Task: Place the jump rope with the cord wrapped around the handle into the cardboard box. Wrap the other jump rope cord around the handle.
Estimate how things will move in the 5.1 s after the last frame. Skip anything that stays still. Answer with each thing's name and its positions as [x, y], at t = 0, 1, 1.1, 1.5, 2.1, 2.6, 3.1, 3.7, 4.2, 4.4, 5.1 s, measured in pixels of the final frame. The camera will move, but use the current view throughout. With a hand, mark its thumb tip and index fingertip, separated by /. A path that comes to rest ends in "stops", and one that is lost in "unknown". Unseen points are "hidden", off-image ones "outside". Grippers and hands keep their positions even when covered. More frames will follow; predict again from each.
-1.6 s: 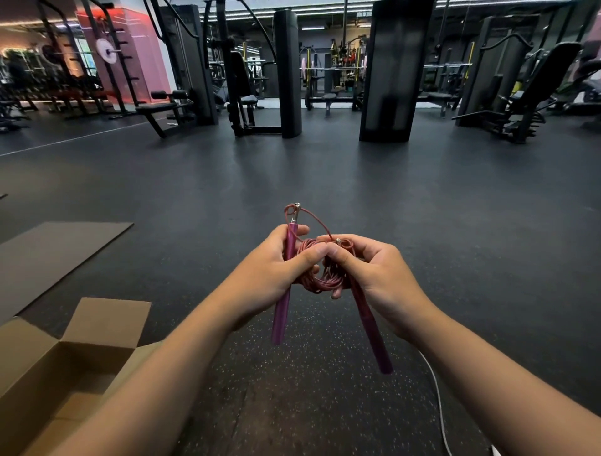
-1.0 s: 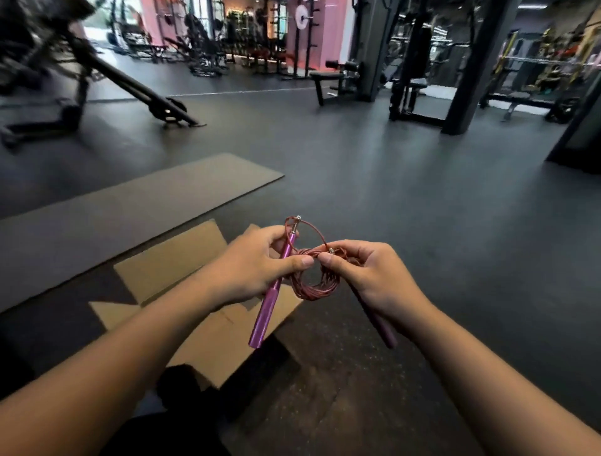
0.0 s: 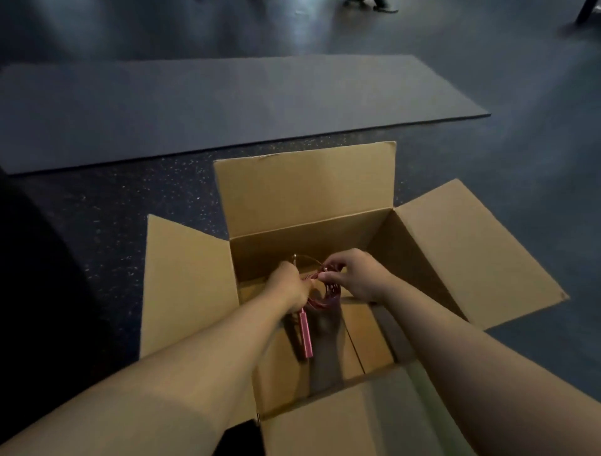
pink jump rope: [319, 291] [317, 294] [317, 292] [316, 276] [365, 346] stops
left hand: [312, 277]/[297, 278] [311, 273]/[297, 285] [311, 269]/[300, 280] [308, 260]/[297, 266] [419, 309]/[419, 299] unknown
right hand: [319, 275]/[318, 273] [318, 283]/[332, 258] [319, 278]/[333, 255] [337, 269]/[345, 251] [488, 330]/[492, 324] unknown

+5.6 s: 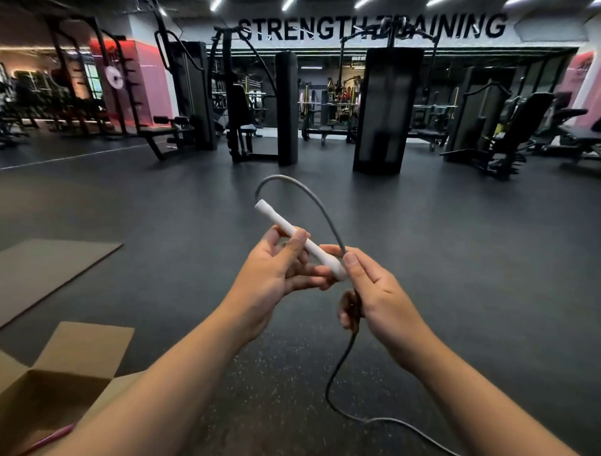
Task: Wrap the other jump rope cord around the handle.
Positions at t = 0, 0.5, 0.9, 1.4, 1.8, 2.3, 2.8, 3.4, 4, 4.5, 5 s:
gray jump rope with white handles: [306, 243] [297, 271] [285, 313] [300, 260] [299, 248] [286, 326] [338, 280] [295, 252] [308, 272] [310, 349] [317, 336]
left hand: [304, 232]/[304, 242] [297, 260]/[287, 222] [328, 284]/[315, 290] [292, 221]/[306, 231] [277, 214]/[281, 215] [331, 291]/[322, 307] [332, 266]/[329, 297] [273, 225]/[284, 236] [291, 235]/[273, 208] [339, 339]/[331, 306] [352, 315]/[337, 302]
right hand: [347, 254]/[321, 249] [330, 257]/[308, 265] [326, 253]/[328, 261] [350, 256]/[329, 268] [328, 274]/[326, 302] [333, 288]/[339, 316] [354, 253]/[344, 269] [327, 268]/[310, 272] [351, 273]/[352, 275] [340, 307]/[343, 304] [341, 287]/[327, 278]

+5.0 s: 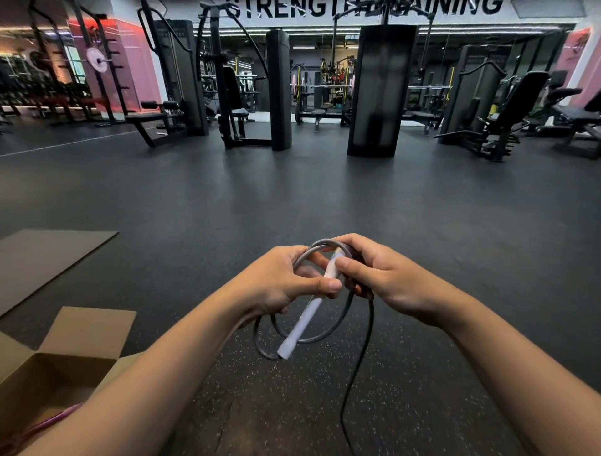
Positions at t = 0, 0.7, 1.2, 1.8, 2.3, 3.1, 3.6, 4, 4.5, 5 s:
gray jump rope with white handles: [313, 305] [302, 241] [310, 240] [328, 303] [314, 230] [313, 251] [317, 321] [315, 251] [309, 244] [317, 307]
left hand: [345, 284]/[332, 273] [273, 211]/[281, 219] [300, 231]/[279, 217] [353, 280]/[337, 287] [295, 192]/[301, 213] [299, 229]/[287, 201] [341, 318]/[334, 304] [321, 224]/[321, 230] [301, 225]/[290, 227] [336, 296]/[329, 260]
right hand: [335, 259]/[322, 252] [337, 233]/[325, 255] [332, 233]/[332, 243] [331, 236]/[339, 243] [383, 217]/[343, 257] [333, 264]/[345, 267] [334, 300]/[345, 271] [381, 207]/[356, 255] [327, 241]/[325, 258] [323, 273]/[327, 275]

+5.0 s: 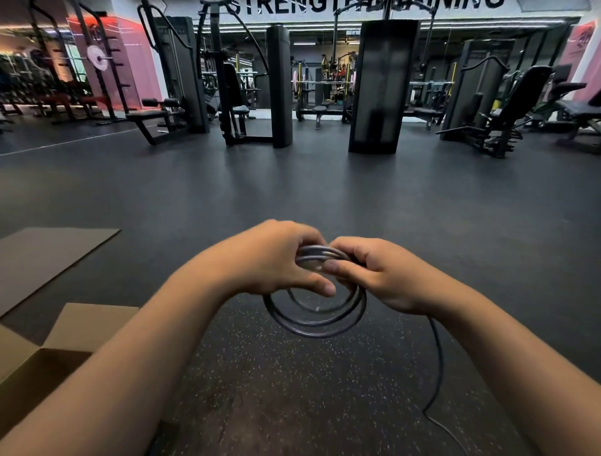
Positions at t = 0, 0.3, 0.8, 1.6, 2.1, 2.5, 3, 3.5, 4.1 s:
gray jump rope with white handles: [317, 301] [331, 307] [318, 228] [308, 257] [325, 305] [319, 296] [323, 241] [324, 266] [335, 317]
left hand: [336, 290]/[329, 254] [347, 283]/[338, 291] [293, 185]/[295, 217] [305, 249]/[298, 206] [352, 324]/[348, 279] [342, 284]/[335, 270] [324, 216]/[315, 224] [323, 244]/[286, 175] [351, 303]/[331, 303]
right hand: [323, 267]/[327, 270] [325, 257]/[330, 248] [387, 215]/[349, 251] [336, 264]/[342, 266] [344, 296]/[353, 285] [353, 231]/[350, 245] [322, 255]/[326, 254] [337, 256]/[334, 273] [326, 266]/[338, 262]

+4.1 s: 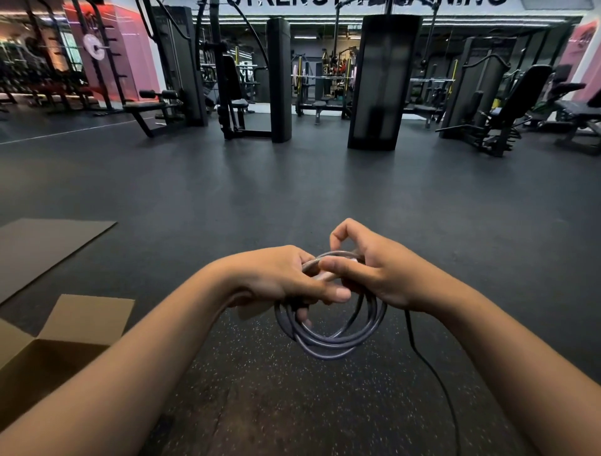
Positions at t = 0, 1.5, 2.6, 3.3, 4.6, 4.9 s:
gray jump rope with white handles: [331, 310] [306, 201] [322, 312] [324, 241] [333, 258] [312, 212]
left hand: [346, 297]/[326, 296] [265, 183]/[293, 206] [347, 310]/[352, 283] [334, 224]/[324, 222] [331, 220]/[317, 239] [282, 192]/[295, 215]
right hand: [322, 260]/[334, 256] [323, 225]/[313, 233] [342, 291]/[351, 252] [322, 248]/[328, 251] [383, 214]/[375, 260] [372, 213]/[330, 254]

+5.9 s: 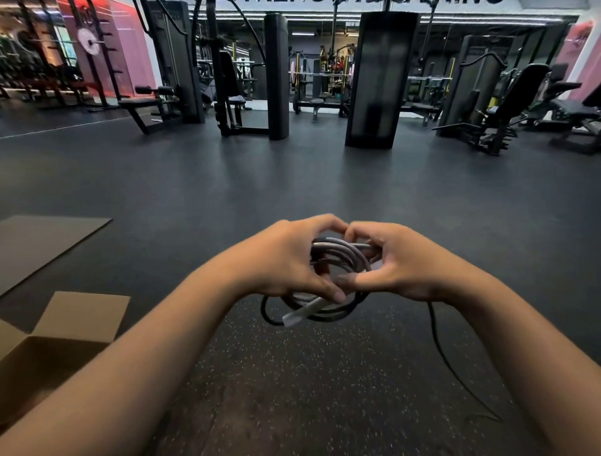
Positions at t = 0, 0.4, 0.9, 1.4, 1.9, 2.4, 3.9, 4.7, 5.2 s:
gray jump rope with white handles: [324, 284] [326, 303] [322, 229] [332, 251] [336, 319] [308, 199] [323, 284] [321, 221] [327, 315]
left hand: [347, 303]/[356, 236] [345, 306]/[346, 285] [328, 203]/[318, 211] [326, 211]/[276, 160] [347, 308]/[339, 300] [287, 173]/[290, 197] [338, 298]/[338, 275] [330, 204]/[310, 197] [333, 324]/[341, 287]
right hand: [338, 284]/[345, 260] [341, 233]/[358, 253] [332, 228]/[331, 229] [346, 234]/[338, 240] [328, 269]/[331, 251] [387, 197]/[357, 246] [330, 266]/[353, 240] [336, 219]/[332, 208] [324, 295]/[329, 263]

